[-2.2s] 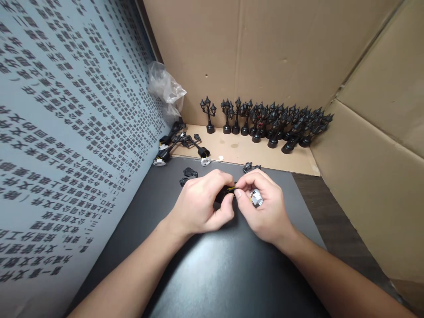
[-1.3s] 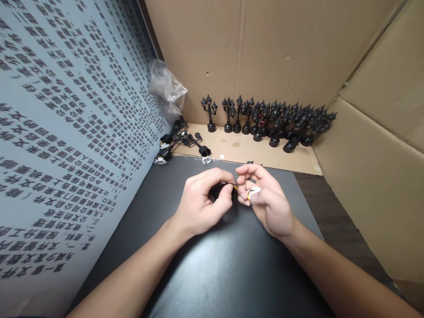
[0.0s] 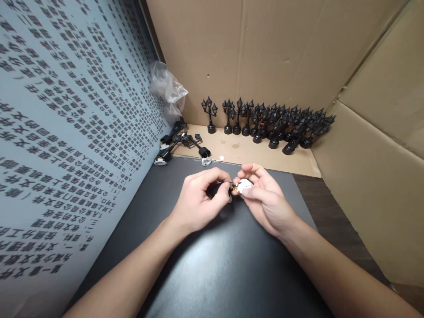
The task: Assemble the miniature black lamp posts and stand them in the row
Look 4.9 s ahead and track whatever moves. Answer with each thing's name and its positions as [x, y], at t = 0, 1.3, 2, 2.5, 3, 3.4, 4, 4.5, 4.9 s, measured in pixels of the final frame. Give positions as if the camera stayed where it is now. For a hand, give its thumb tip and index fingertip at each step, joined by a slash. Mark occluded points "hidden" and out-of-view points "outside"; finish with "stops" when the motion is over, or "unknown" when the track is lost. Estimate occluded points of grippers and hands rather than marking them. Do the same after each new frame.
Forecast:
white round battery base: [244, 186] [239, 182] [239, 180] [239, 181] [239, 181] [238, 182] [237, 182] [235, 185] [238, 183]
right hand: [244, 193]/[247, 171] [240, 183]/[244, 169] [241, 182]/[243, 170] [241, 183]/[243, 172] [241, 184]/[243, 172] [240, 184]/[243, 171] [240, 185]/[242, 169] [242, 192]/[242, 181] [240, 192]/[243, 170]

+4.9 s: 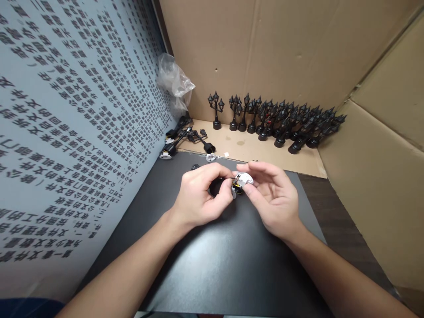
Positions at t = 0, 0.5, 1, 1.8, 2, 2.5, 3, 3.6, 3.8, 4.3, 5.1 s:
miniature black lamp post: [217, 185] [223, 191] [225, 192] [223, 190] [219, 187] [211, 182] [213, 183] [214, 172] [211, 169] [193, 156] [216, 173]
white round battery base: [244, 179] [245, 177] [243, 178] [242, 179] [242, 179] [242, 182] [238, 183] [248, 174] [246, 175] [203, 240] [242, 172]
left hand: [229, 182]/[232, 184] [233, 176]/[236, 180] [240, 175]/[236, 181] [236, 173]/[233, 181] [229, 170]/[228, 177] [228, 180]/[224, 186] [228, 180]/[225, 186] [218, 184]/[226, 161] [216, 179]/[221, 162] [200, 165]/[200, 146] [221, 183]/[228, 165]
right hand: [246, 188]/[251, 166] [247, 182]/[249, 161] [245, 181]/[246, 162] [242, 184]/[243, 165] [243, 185]/[246, 167] [242, 190]/[244, 169] [239, 188]/[238, 172] [244, 178]/[246, 162] [241, 182]/[244, 166] [198, 264]/[190, 235] [237, 181]/[242, 167]

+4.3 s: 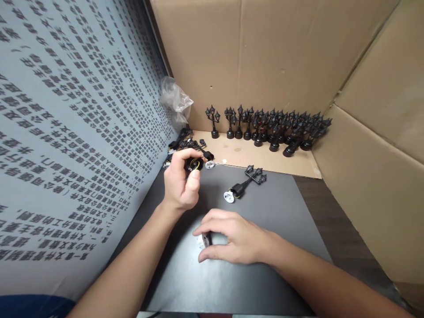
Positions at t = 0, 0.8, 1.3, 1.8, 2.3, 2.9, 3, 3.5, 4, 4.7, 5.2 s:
miniature black lamp post: [192, 164] [214, 178] [221, 187] [218, 185] [222, 187] [220, 185] [222, 186] [226, 182] [230, 182] [231, 186] [233, 185]
white round battery base: [204, 240] [237, 176] [237, 178] [239, 176] [246, 182] [256, 190] [254, 191] [259, 186] [258, 187] stops
left hand: [199, 171]/[199, 155] [219, 188]/[225, 170] [224, 196]/[233, 183] [222, 193]/[230, 180] [224, 199]/[229, 180] [223, 198]/[227, 178] [224, 199]/[229, 179] [229, 191]/[236, 175] [229, 185]/[238, 177] [231, 185]/[233, 187] [236, 188]/[243, 177]
right hand: [199, 262]/[191, 236] [233, 185]/[237, 172] [234, 185]/[237, 171] [237, 182]/[239, 168] [248, 176]/[245, 187] [239, 184]/[235, 180] [236, 187]/[234, 182] [240, 181]/[241, 182] [239, 182]/[239, 184] [238, 182]/[235, 185] [241, 181]/[239, 189]

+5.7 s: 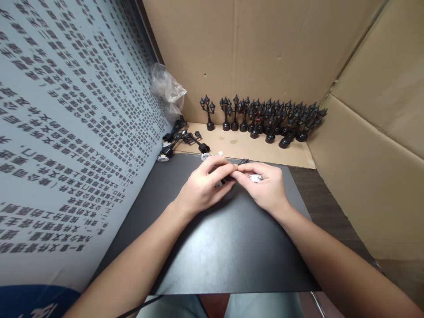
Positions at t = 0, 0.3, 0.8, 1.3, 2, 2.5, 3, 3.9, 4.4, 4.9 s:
miniature black lamp post: [225, 179] [219, 167] [222, 172] [219, 172] [221, 175] [221, 175] [219, 171] [214, 167] [211, 179] [216, 178]
white round battery base: [255, 178] [252, 170] [233, 165] [231, 167] [231, 170] [231, 171] [230, 168] [236, 178] [228, 190] [241, 179]
left hand: [231, 179]/[237, 169] [223, 175]/[227, 163] [224, 178]/[232, 163] [227, 178]/[230, 164] [229, 180]/[232, 169] [227, 178]/[232, 168] [226, 178]/[229, 162] [222, 177]/[215, 159] [224, 185]/[225, 176] [222, 187]/[224, 177]
right hand: [237, 171]/[235, 171] [256, 160]/[241, 162] [233, 172]/[234, 153] [229, 176]/[231, 161] [229, 178]/[229, 165] [231, 177]/[226, 162] [230, 177]/[230, 162] [238, 186]/[232, 170] [231, 199]/[221, 182] [243, 187]/[234, 170]

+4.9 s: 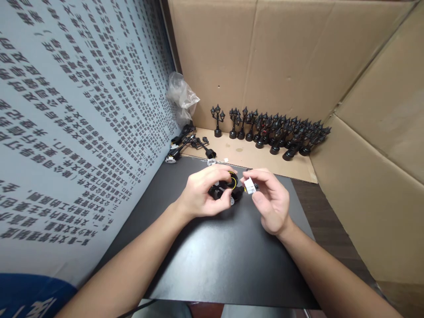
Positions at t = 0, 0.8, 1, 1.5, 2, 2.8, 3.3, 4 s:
white round battery base: [250, 186] [241, 193] [240, 197] [236, 200] [239, 200] [236, 206] [245, 201] [239, 211]
left hand: [229, 193]/[233, 183] [228, 191]/[230, 170] [227, 191]/[230, 168] [224, 183]/[226, 168] [223, 182]/[228, 175] [230, 194]/[231, 183] [223, 193]/[229, 183] [222, 179]/[226, 176]
right hand: [251, 195]/[244, 177] [242, 206]/[236, 182] [239, 210]/[234, 186] [234, 213]/[229, 191] [238, 213]/[232, 190] [234, 221]/[229, 197] [243, 215]/[238, 191] [236, 228]/[231, 201]

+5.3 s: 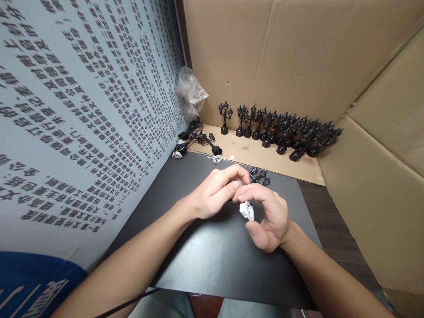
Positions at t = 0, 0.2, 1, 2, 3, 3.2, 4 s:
white round battery base: [247, 211] [246, 213] [247, 210] [252, 189] [238, 184] [238, 185] [238, 191]
left hand: [243, 184]/[247, 187] [241, 182]/[246, 184] [232, 190]/[241, 182] [235, 188]/[243, 177] [236, 193]/[248, 172] [236, 193]/[247, 171] [236, 193]/[252, 179]
right hand: [246, 227]/[241, 202] [243, 228]/[238, 204] [244, 226]/[239, 198] [253, 200]/[250, 181] [237, 194]/[236, 173] [237, 194]/[237, 173] [237, 205]/[242, 179]

